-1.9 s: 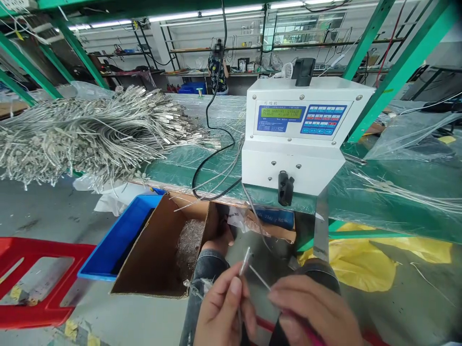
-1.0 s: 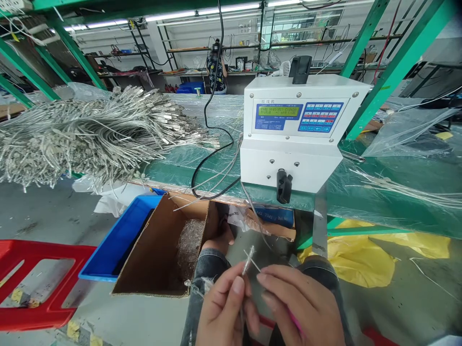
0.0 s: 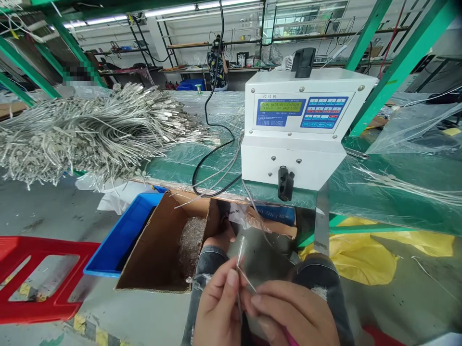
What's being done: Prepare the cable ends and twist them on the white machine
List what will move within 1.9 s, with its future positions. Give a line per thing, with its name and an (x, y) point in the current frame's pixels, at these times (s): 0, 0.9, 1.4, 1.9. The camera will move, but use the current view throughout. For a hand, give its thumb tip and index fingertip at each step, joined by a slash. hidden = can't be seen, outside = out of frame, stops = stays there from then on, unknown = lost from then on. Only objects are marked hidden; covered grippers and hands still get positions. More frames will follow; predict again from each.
pink-handled metal pick: (274, 313) (282, 286) (346, 241) (272, 316)
left hand: (240, 268)/(241, 258) (250, 272)/(252, 262) unknown
right hand: (268, 317)/(257, 305) (276, 282)/(263, 273) (332, 234)/(322, 229) (264, 315)/(254, 307)

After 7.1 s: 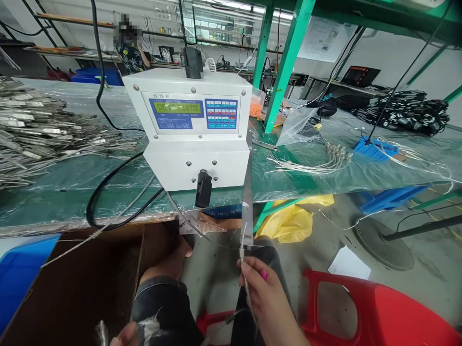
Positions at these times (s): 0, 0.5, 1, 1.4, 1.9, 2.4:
grey cable with connector: (250, 306) (254, 302) (254, 301) (253, 297) (251, 297) (251, 291)

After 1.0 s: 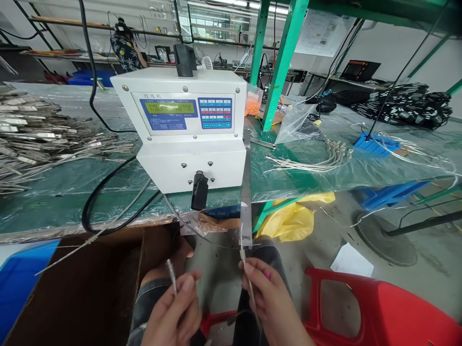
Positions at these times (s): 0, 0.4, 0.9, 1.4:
grey cable with connector: (253, 306) (251, 302) (250, 301) (250, 295)

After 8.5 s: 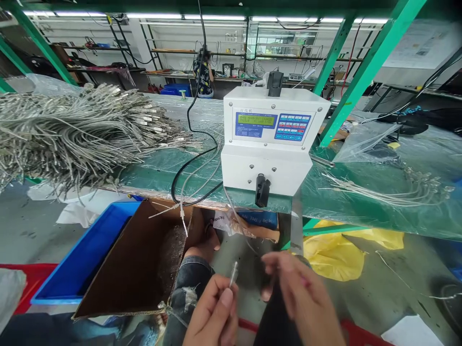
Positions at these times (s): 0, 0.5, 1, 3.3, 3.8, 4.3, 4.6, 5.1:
pink-handled metal pick: (303, 282) (278, 290) (264, 289) (253, 306) (258, 304) (258, 306) (256, 312) (255, 306)
grey cable with connector: (228, 293) (225, 294) (223, 294) hidden (218, 295) (221, 296) stops
left hand: (232, 287)/(237, 298) (225, 287)/(232, 268) (224, 285)/(229, 266) unknown
right hand: (279, 258)/(262, 266) (319, 274)/(275, 272) (264, 290)/(254, 283) (246, 298)/(241, 300) (253, 295)/(246, 298) (252, 295)/(245, 296) (249, 302)/(243, 306) (248, 297)/(241, 297)

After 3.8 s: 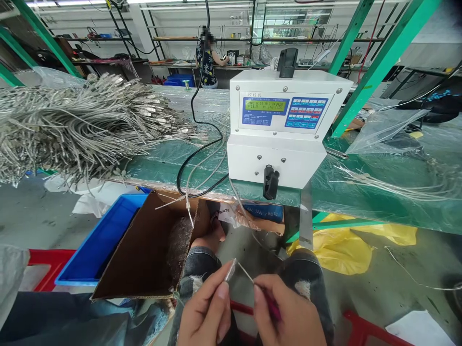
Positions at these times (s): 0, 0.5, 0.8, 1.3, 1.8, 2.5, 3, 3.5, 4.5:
pink-handled metal pick: (266, 296) (266, 298) (263, 304) (262, 298) (264, 301) (273, 282) (253, 281) (269, 273) (279, 277)
left hand: (228, 279)/(232, 262) (230, 282)/(235, 264) (229, 280)/(232, 261) (232, 280)/(234, 262) (227, 278)/(229, 259) (228, 281)/(232, 262) (230, 281)/(229, 257) (240, 286)/(243, 289) (228, 281)/(234, 272)
right hand: (261, 287)/(253, 289) (260, 287)/(252, 288) (257, 294)/(250, 297) (255, 288)/(248, 288) (257, 291)/(251, 296) (264, 272)/(257, 276) (235, 273)/(227, 278) (245, 266)/(246, 279) (272, 269)/(264, 273)

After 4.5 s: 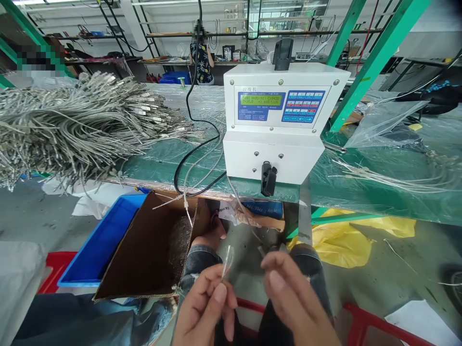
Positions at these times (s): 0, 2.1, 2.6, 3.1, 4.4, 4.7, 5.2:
pink-handled metal pick: (278, 274) (266, 264) (284, 248) (262, 272) (274, 267) (267, 272) (255, 293)
grey cable with connector: (222, 282) (238, 283) (236, 283) (234, 284) (229, 272) stops
right hand: (271, 265)/(263, 270) (243, 264)/(242, 270) (266, 243)/(263, 255) (235, 268)/(236, 276) (251, 257)/(251, 254) (253, 262)/(249, 262) (243, 282)/(237, 293)

